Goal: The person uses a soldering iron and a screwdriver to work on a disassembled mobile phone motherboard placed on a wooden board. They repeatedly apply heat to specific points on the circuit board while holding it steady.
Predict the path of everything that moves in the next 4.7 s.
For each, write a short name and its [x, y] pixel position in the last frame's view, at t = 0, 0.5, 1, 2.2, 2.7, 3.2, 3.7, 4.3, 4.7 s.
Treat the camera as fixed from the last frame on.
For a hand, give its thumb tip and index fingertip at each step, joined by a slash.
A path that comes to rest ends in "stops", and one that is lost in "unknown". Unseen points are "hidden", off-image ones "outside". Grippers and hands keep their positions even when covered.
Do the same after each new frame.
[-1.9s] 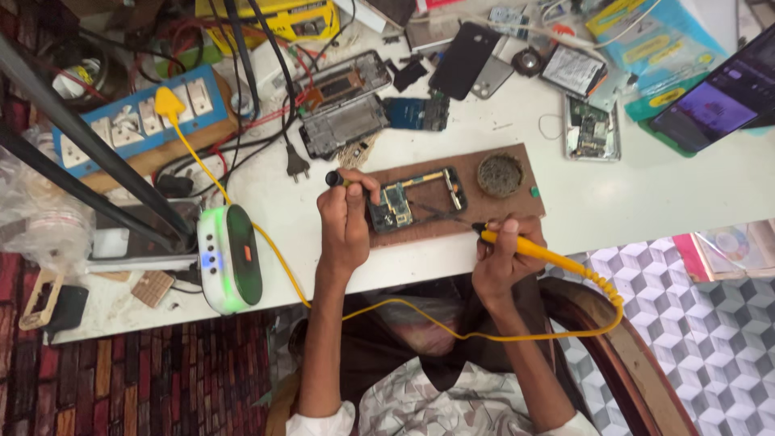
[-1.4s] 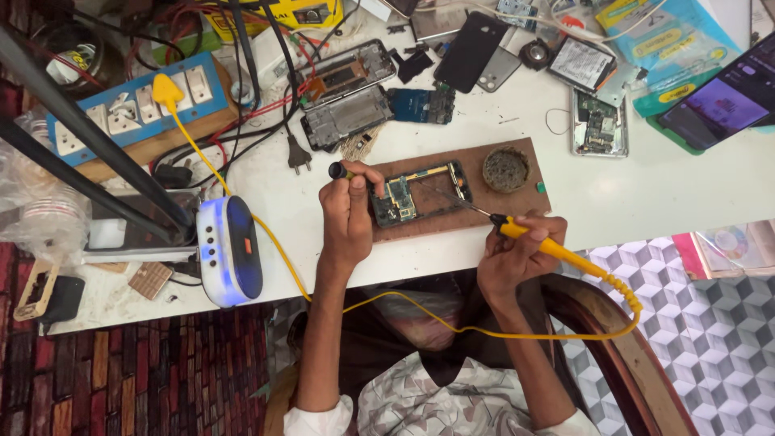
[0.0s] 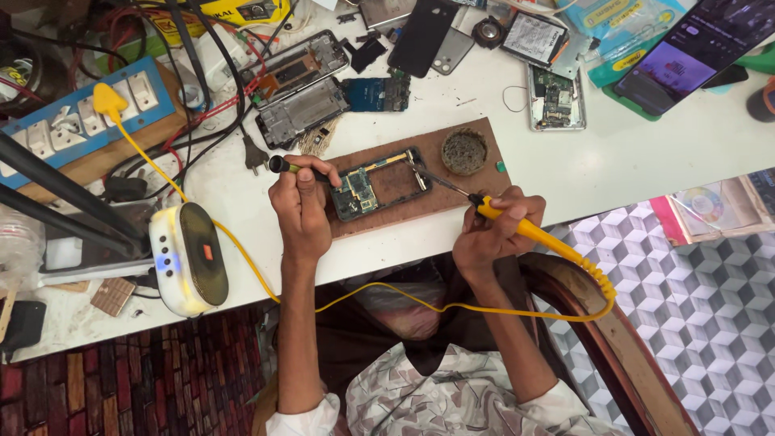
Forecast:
yellow soldering iron: [524, 226] [517, 222] [507, 219] [494, 222] [488, 211] [479, 214] [476, 221] [579, 202] [559, 182]
green and black screwdriver: [289, 167] [285, 169] [285, 170] [293, 173] [301, 172] [303, 177] [303, 180] [295, 179] [345, 140]
left hand: [305, 166]/[325, 171] [296, 168]/[319, 170] [296, 169]/[319, 169] [298, 172]/[322, 162] [303, 173]/[324, 160] [305, 175]/[323, 162] [309, 176]/[324, 165] [301, 175]/[326, 180] [353, 146]/[365, 140]
right hand: [520, 209]/[503, 206] [515, 203]/[496, 204] [501, 197]/[490, 204] [482, 203]/[478, 207] [477, 190]/[468, 198] [467, 192]/[461, 202] [467, 193]/[464, 207] [581, 182]/[559, 187] [552, 160]/[540, 167]

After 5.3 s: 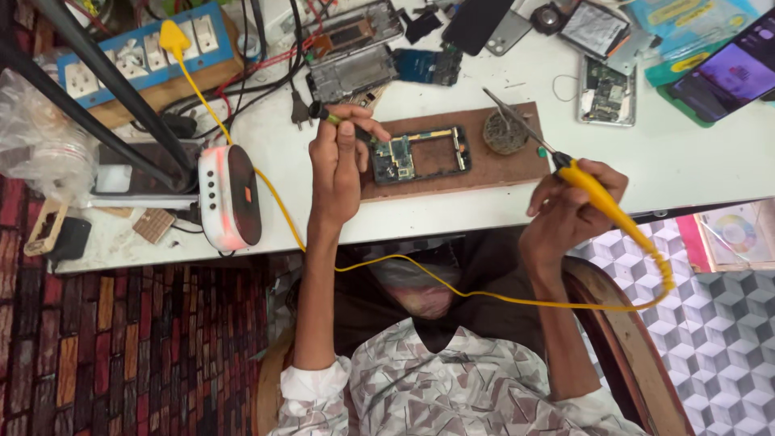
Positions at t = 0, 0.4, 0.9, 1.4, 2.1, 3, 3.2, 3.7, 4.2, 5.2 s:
yellow soldering iron: [592, 188] [524, 200] [532, 209] [528, 201] [511, 196] [486, 162] [508, 186] [626, 193] [613, 183] [545, 186]
green and black screwdriver: [331, 117] [335, 128] [343, 136] [347, 143] [343, 140] [343, 145] [345, 142] stops
left hand: [346, 118]/[369, 113] [347, 130]/[369, 129] [355, 138]/[374, 138] [357, 137]/[377, 138] [357, 137]/[374, 139] [358, 143]/[375, 150] [360, 142]/[379, 150] [360, 146]/[376, 153] [361, 139]/[379, 145] [357, 146]/[380, 135]
right hand: [583, 194]/[582, 171] [506, 205]/[516, 177] [521, 189]/[513, 198] [517, 181]/[510, 192] [485, 172]/[480, 181] [450, 147]/[461, 169] [479, 171]/[481, 183] [631, 167]/[607, 177] [614, 159]/[598, 166] [541, 171]/[523, 165]

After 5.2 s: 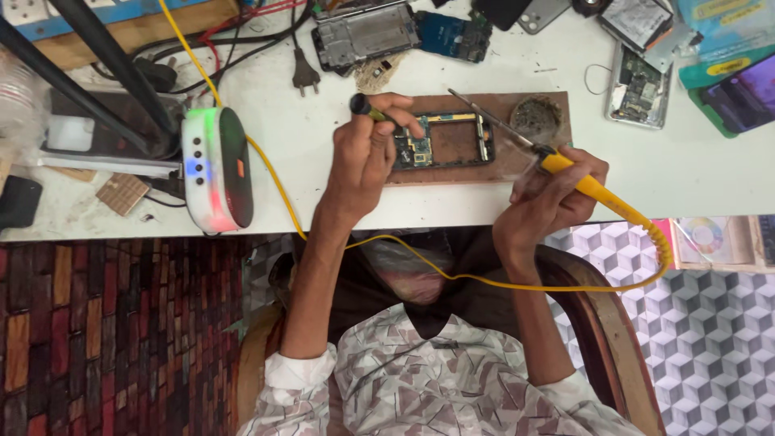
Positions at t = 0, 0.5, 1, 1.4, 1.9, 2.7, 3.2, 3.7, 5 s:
yellow soldering iron: [585, 183] [569, 193] [566, 192] [558, 195] [552, 180] [560, 173] [684, 192] [660, 181] [570, 193]
right hand: [586, 167]/[560, 156] [565, 171]/[544, 178] [562, 169]/[539, 179] [552, 168]/[533, 179] [528, 144]/[515, 161] [546, 140]/[530, 168] [700, 165]/[660, 169] [665, 146]/[639, 160] [562, 168]/[546, 180]

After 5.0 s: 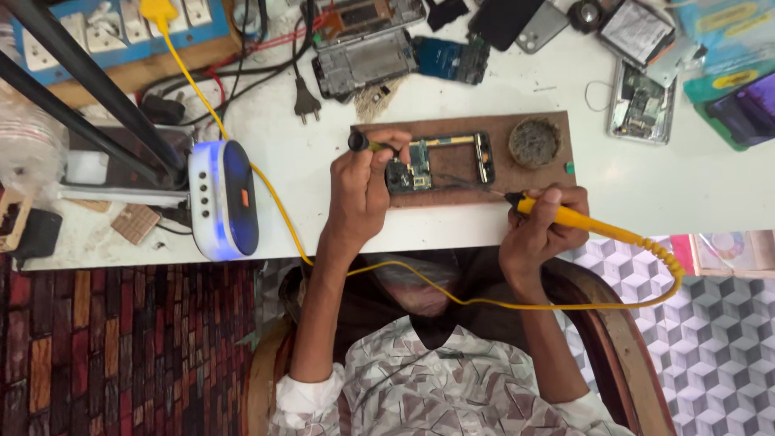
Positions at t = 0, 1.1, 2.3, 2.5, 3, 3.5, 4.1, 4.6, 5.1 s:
yellow soldering iron: [566, 216] [540, 168] [655, 207] [654, 205] [632, 223] [589, 208] [561, 204] [549, 206] [543, 226]
right hand: [557, 191]/[542, 202] [499, 144]/[504, 174] [655, 175]/[638, 184] [655, 175]/[638, 186] [613, 211]/[631, 198] [579, 186]/[563, 193] [543, 184]/[534, 189] [523, 183]/[520, 191] [527, 202]/[530, 201]

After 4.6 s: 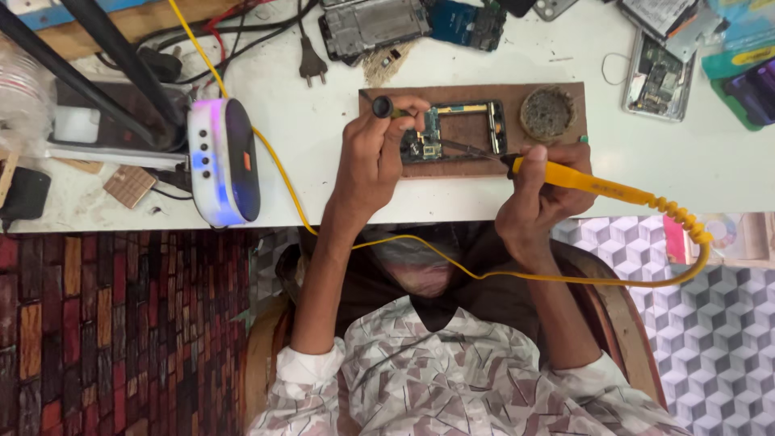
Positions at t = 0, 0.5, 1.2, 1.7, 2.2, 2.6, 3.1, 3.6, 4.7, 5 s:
yellow soldering iron: [566, 177] [557, 198] [559, 197] [564, 171] [687, 197] [680, 184] [669, 176] [624, 212] [567, 200] [560, 202]
green and black screwdriver: [394, 111] [399, 116] [398, 112] [400, 107] [405, 121] [409, 126] [400, 128] [387, 118] [405, 125] [403, 125]
left hand: [409, 115]/[423, 107] [410, 118]/[422, 108] [409, 113]/[425, 104] [410, 114]/[423, 104] [418, 122]/[429, 115] [420, 123]/[431, 117] [418, 133]/[429, 118] [402, 120]/[424, 113] [419, 127]/[433, 119] [419, 131]/[432, 120]
right hand: [540, 152]/[535, 162] [543, 173]/[543, 173] [543, 168]/[541, 173] [536, 150]/[531, 163] [703, 172]/[676, 174] [681, 161]/[658, 164] [667, 149]/[648, 157] [619, 208]/[615, 190] [564, 177]/[554, 180] [556, 176]/[543, 184]

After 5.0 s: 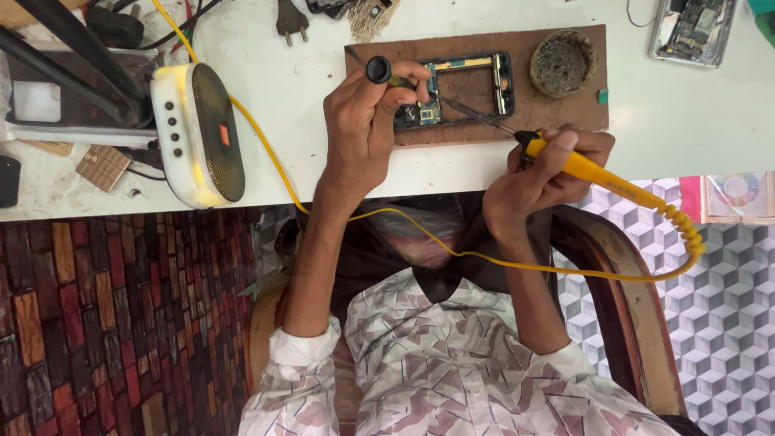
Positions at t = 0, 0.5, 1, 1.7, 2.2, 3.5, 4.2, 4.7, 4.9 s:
yellow soldering iron: [578, 165] [568, 175] [562, 178] [568, 178] [567, 144] [582, 66] [657, 107] [741, 136] [730, 139]
right hand: [574, 134]/[558, 144] [562, 144]/[556, 149] [554, 147]/[551, 151] [563, 144]/[553, 149] [535, 99]/[533, 123] [534, 44]/[536, 74] [653, 66]/[615, 72] [766, 111]/[710, 108] [749, 117]/[696, 110]

